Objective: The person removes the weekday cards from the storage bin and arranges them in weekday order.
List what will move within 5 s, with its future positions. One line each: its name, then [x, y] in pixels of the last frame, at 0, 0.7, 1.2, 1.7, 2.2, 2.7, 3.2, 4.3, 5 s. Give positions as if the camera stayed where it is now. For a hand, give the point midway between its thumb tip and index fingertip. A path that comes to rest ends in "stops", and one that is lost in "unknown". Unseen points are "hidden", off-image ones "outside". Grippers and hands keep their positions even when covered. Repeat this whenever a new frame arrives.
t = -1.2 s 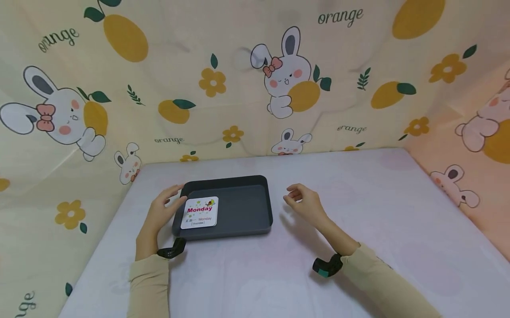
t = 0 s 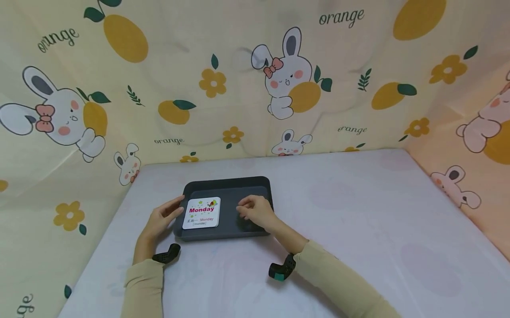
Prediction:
Monday card: [202, 213] [202, 213] [202, 213] [201, 212] [202, 210] [202, 212] [205, 208] [241, 191] [266, 175]
right hand: [242, 208] [229, 211] [224, 211] [221, 211] [220, 211] [221, 211] [225, 207] [261, 189] [287, 176]

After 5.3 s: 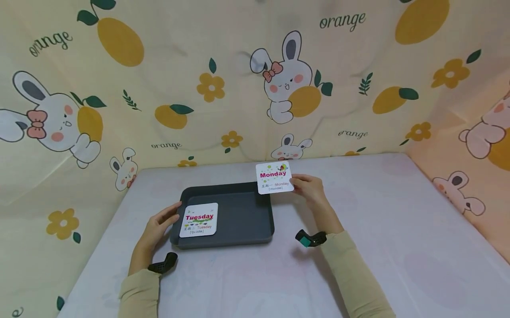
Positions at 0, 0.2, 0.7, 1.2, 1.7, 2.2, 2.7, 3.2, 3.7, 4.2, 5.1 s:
Monday card: [274, 178] [279, 176] [286, 177] [286, 182] stops
right hand: [295, 178] [301, 177] [307, 178] [306, 183] [305, 185] [308, 185] [299, 186] [286, 195] [266, 205] [243, 219] [223, 218]

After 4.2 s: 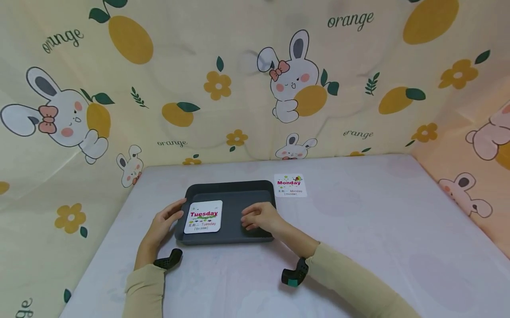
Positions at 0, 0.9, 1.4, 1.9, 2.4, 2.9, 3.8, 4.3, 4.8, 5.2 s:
Tuesday card: [203, 217] [203, 217] [203, 217] [203, 216] [204, 216] [205, 215] [208, 215] [214, 213] [222, 207] [232, 204]
right hand: [247, 217] [228, 216] [227, 216] [221, 217] [222, 216] [223, 215] [227, 216] [234, 213] [244, 208] [252, 204]

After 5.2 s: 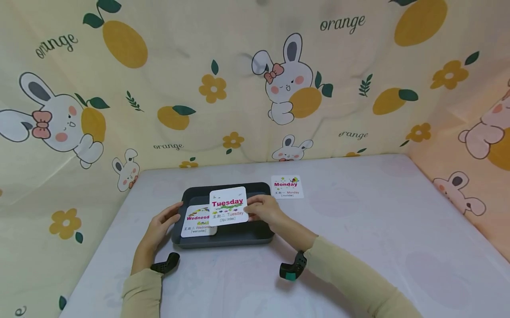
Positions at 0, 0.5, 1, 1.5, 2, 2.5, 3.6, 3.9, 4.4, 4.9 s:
Tuesday card: [229, 206] [241, 201] [255, 195] [270, 192] [293, 192] [318, 191] [331, 183] [329, 184] [325, 185] [323, 186]
right hand: [249, 206] [261, 201] [275, 196] [291, 193] [314, 193] [339, 192] [353, 184] [351, 184] [346, 185] [344, 187]

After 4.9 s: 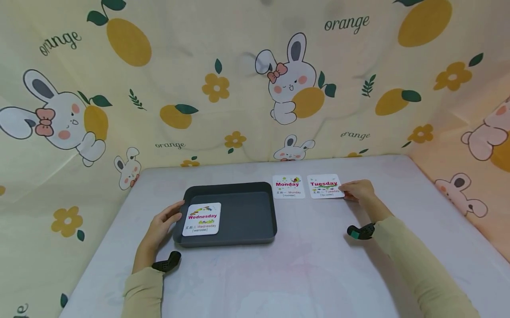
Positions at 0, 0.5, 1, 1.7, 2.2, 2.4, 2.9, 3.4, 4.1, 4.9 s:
right hand: [346, 187] [347, 188] [342, 189] [314, 198] [296, 206] [289, 208] [271, 212] [251, 216] [232, 219] [225, 218]

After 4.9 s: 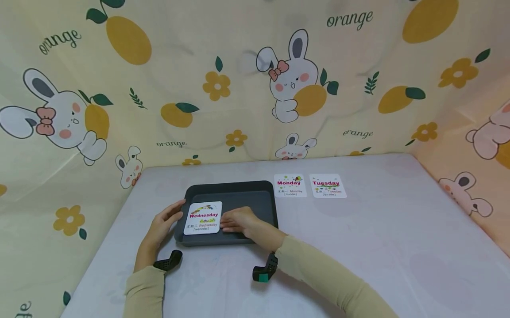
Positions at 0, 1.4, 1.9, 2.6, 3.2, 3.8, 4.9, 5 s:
Wednesday card: [203, 217] [203, 216] [205, 216] [208, 219] [219, 214] [232, 212] [275, 190] [277, 189]
right hand: [226, 217] [222, 217] [224, 216] [228, 217] [241, 212] [255, 209] [297, 187] [300, 186]

